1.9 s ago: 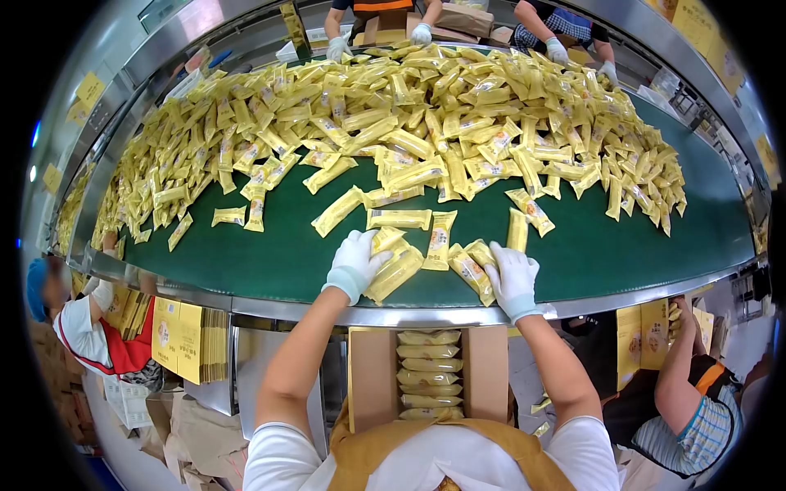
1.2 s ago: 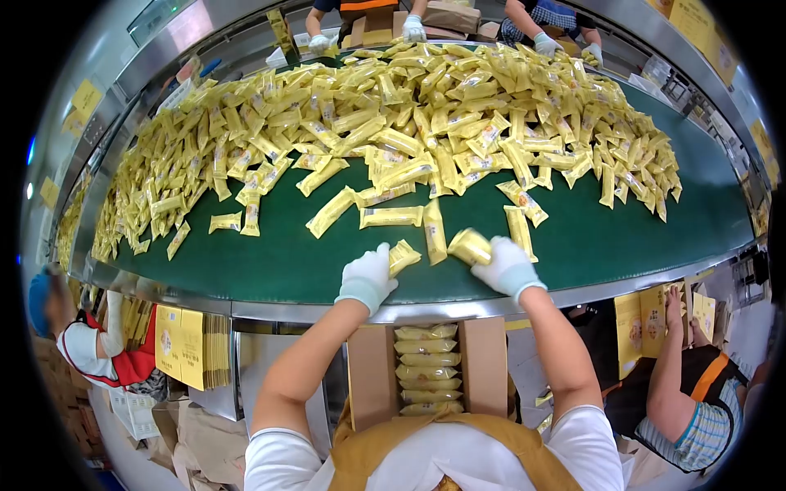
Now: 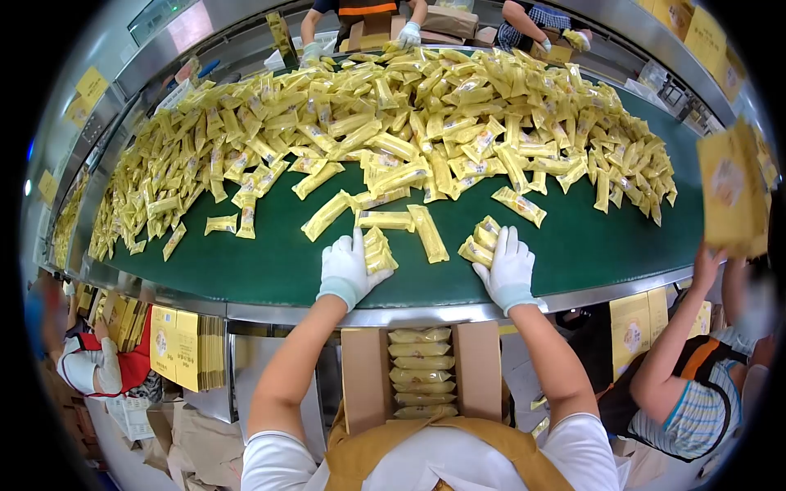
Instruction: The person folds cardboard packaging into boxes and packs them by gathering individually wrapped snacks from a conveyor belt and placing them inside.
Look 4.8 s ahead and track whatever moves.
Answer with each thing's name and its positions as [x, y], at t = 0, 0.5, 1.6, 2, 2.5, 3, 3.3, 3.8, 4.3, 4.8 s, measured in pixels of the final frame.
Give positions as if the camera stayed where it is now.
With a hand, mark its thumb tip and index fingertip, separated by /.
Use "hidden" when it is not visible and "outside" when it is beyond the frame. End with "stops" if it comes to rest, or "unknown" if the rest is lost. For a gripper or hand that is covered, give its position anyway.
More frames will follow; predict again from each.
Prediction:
bunch of yellow wrapped snacks: [373, 252] [390, 226] [313, 262] [316, 308] [440, 377] [435, 349] [421, 349] stops
bunch of yellow wrapped snacks: [484, 243] [512, 206] [537, 286] [417, 404] [412, 418] [409, 413] [423, 392] stops
pair of yellow wrapped snacks: hidden hidden hidden hidden hidden hidden hidden [387, 215] [408, 254] [393, 217]
pair of yellow wrapped snacks: hidden hidden hidden hidden hidden hidden hidden [447, 196] [473, 239] [427, 278]
left hand: [388, 277]/[358, 232] [391, 260]/[384, 209] [284, 245]/[315, 234] [251, 293]/[323, 271] [437, 400]/[432, 336] [419, 382]/[431, 331] [389, 255]/[387, 243] [409, 240]/[412, 220] [404, 273]/[401, 247] [390, 238]/[382, 220]
right hand: [475, 267]/[508, 227] [500, 217]/[521, 195] [559, 278]/[523, 257] [447, 411]/[416, 357] [420, 420]/[399, 399] [433, 417]/[420, 398] [443, 251]/[438, 234] [437, 236]/[430, 215] [477, 257]/[485, 233] [449, 281]/[444, 266]

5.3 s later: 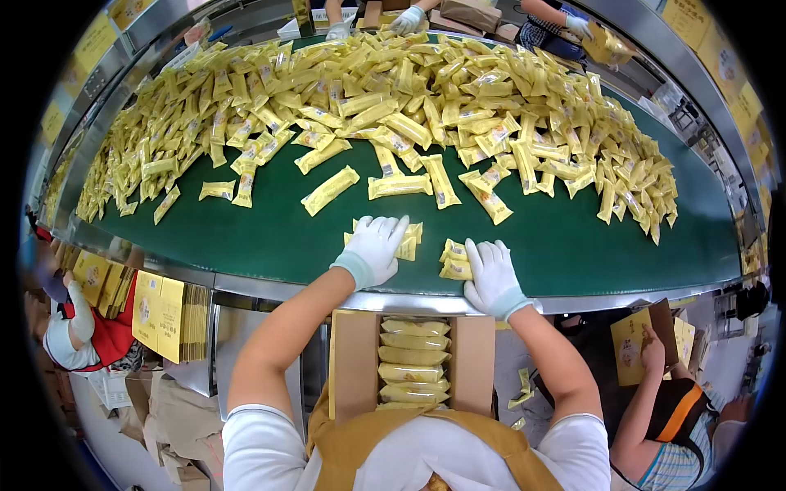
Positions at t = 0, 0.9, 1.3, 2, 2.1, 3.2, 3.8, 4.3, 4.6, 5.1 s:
yellow cardboard box: [414, 362] [414, 362] [414, 362] [412, 365] [412, 365] outside outside hidden hidden hidden
pair of yellow wrapped snacks: [399, 239] [385, 305] [421, 363] [430, 376] [433, 376] hidden hidden hidden hidden hidden
pair of yellow wrapped snacks: [459, 260] [399, 405] [404, 415] [435, 418] [437, 417] hidden hidden hidden hidden hidden
heap of yellow wrapped snacks: hidden hidden hidden hidden hidden hidden [430, 100] [430, 137] [434, 165] [426, 199]
left hand: [398, 259]/[402, 218] [389, 345]/[372, 275] [423, 392]/[410, 333] [442, 426]/[437, 361] [442, 426]/[438, 361] [339, 18]/outside outside [392, 120]/[373, 108] [418, 150]/[407, 126] [381, 218]/[377, 195]
right hand: [468, 280]/[470, 242] [411, 412]/[398, 398] [430, 423]/[420, 416] [437, 334]/[455, 316] [434, 328]/[456, 319] [675, 5]/outside outside [491, 125]/[505, 131] [462, 137]/[482, 142] [462, 205]/[475, 180]

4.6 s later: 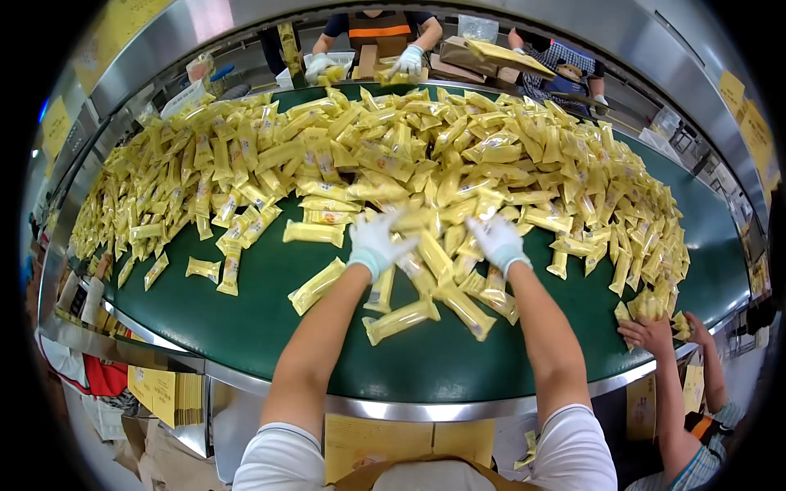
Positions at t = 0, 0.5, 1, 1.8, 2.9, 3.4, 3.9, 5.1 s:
heap of yellow wrapped snacks: [435, 252] [424, 302] [429, 311] [429, 311] [429, 311] [429, 311] [429, 311] hidden
yellow cardboard box: [409, 447] [409, 447] [409, 459] outside [425, 485] [459, 487] outside [421, 461]
left hand: [415, 240]/[403, 209] [371, 337]/[367, 306] [355, 428]/[319, 408] outside outside/[469, 490] outside/[409, 465] [385, 479]/[376, 464] [388, 386]/[383, 333]
right hand: [465, 223]/[488, 222] [464, 318]/[480, 282] [472, 427]/[499, 410] [567, 469]/[573, 446] outside/[512, 437] [520, 467]/[530, 438] outside/[481, 467] [471, 350]/[496, 317]

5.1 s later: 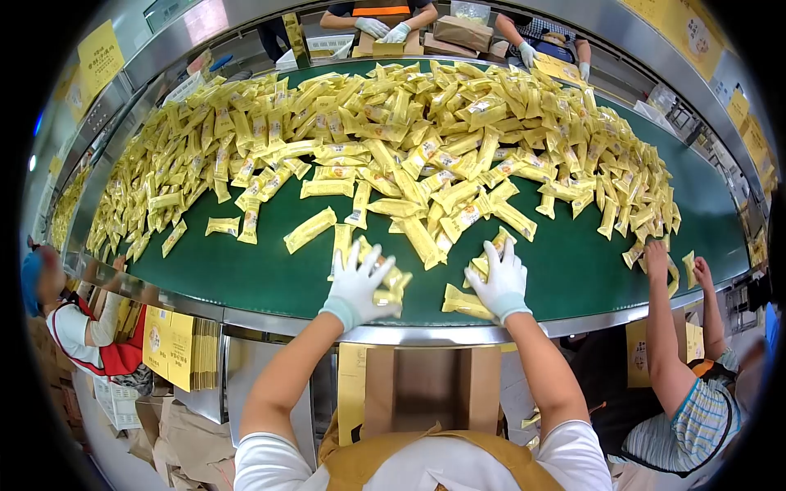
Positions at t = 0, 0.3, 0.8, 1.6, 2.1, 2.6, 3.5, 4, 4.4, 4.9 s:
bunch of yellow wrapped snacks: [383, 292] [374, 316] [392, 288] [347, 259] [337, 250] [332, 242] [293, 304] [343, 351] [443, 390] [442, 368]
bunch of yellow wrapped snacks: [483, 270] [493, 282] [468, 304] [496, 271] [506, 217] [502, 271] [536, 305] [412, 405] [411, 421] [413, 417]
left hand: [397, 309]/[391, 259] [368, 329]/[377, 303] [382, 296]/[395, 275] [359, 277]/[339, 237] [347, 279]/[320, 233] [344, 270]/[318, 221] [258, 290]/[289, 272] [277, 345]/[348, 318] [440, 404]/[448, 361] [427, 406]/[440, 369]
right hand: [469, 274]/[490, 244] [501, 302]/[509, 274] [481, 328]/[487, 307] [498, 294]/[518, 258] [494, 229]/[508, 211] [502, 297]/[510, 249] [569, 287]/[529, 283] [427, 433]/[409, 385] [423, 435]/[411, 407] [430, 439]/[430, 422]

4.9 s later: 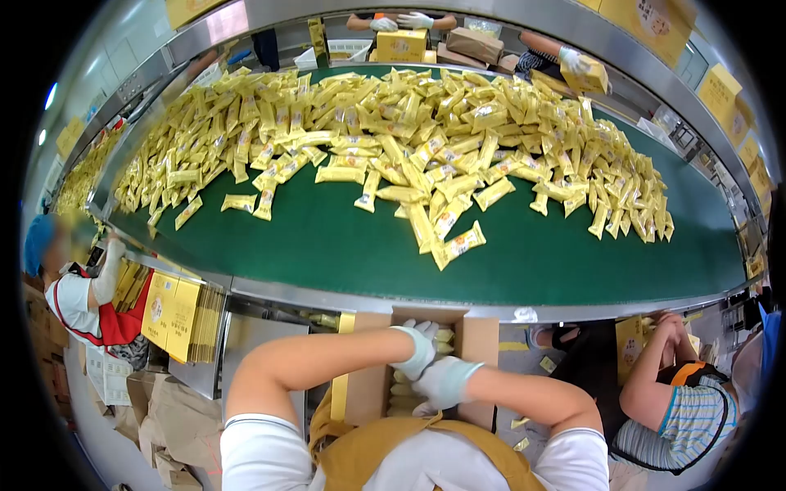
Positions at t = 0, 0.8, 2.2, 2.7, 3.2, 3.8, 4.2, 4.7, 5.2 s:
bunch of yellow wrapped snacks: hidden [409, 233] [419, 245] [401, 263] [394, 283] [443, 282] [484, 265] [515, 267] [412, 386]
bunch of yellow wrapped snacks: hidden [456, 223] [501, 215] [490, 243] [418, 228] [433, 226] [434, 245] [373, 240] [337, 295]
left hand: [420, 373]/[434, 341] [425, 246]/[419, 218] [404, 264]/[403, 241] [398, 278]/[398, 248] [390, 307]/[386, 258] [429, 257]/[419, 216] [434, 276]/[429, 218] [387, 243]/[374, 223] [290, 272]/[346, 260]
right hand: [422, 407]/[422, 391] [452, 219]/[467, 209] [497, 231]/[514, 224] [488, 265]/[506, 233] [417, 255]/[434, 227] [456, 305]/[456, 271] [481, 291]/[492, 240] [535, 245]/[505, 242] [435, 404]/[413, 350]

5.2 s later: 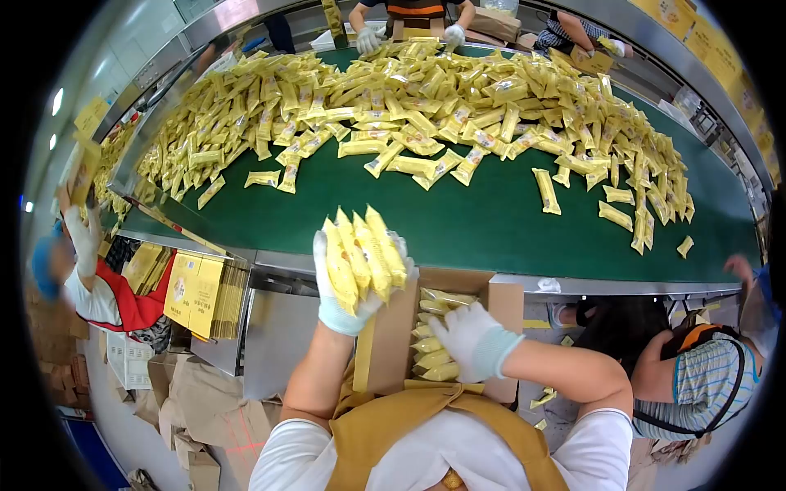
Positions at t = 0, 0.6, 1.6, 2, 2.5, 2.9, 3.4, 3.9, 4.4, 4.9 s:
bunch of yellow wrapped snacks: [436, 352] [426, 375] [443, 355] [443, 355] [443, 355] [443, 355] [443, 355] [443, 355] hidden hidden
bunch of yellow wrapped snacks: [364, 255] [456, 312] [450, 301] stops
pair of yellow wrapped snacks: hidden hidden hidden [403, 167] [407, 201] [403, 189] [439, 227] [430, 237] [412, 227] [467, 333]
pair of yellow wrapped snacks: hidden hidden hidden [490, 171] [514, 217] [533, 210] [509, 234] [525, 238] [462, 335] [434, 382]
left hand: [316, 234]/[373, 220] [456, 349]/[452, 268] [433, 197]/[436, 192] [445, 172]/[431, 147] [430, 239]/[433, 208] [395, 212]/[392, 184] [430, 246]/[432, 218] [423, 254]/[424, 221] [413, 258]/[400, 202] [445, 352]/[468, 314]
right hand: [459, 372]/[438, 315] [431, 385]/[426, 341] [532, 201]/[534, 193] [465, 163]/[482, 147] [495, 245]/[495, 215] [531, 229]/[542, 207] [517, 251]/[524, 229] [522, 261]/[539, 228] [478, 355]/[478, 328] [454, 394]/[447, 381]

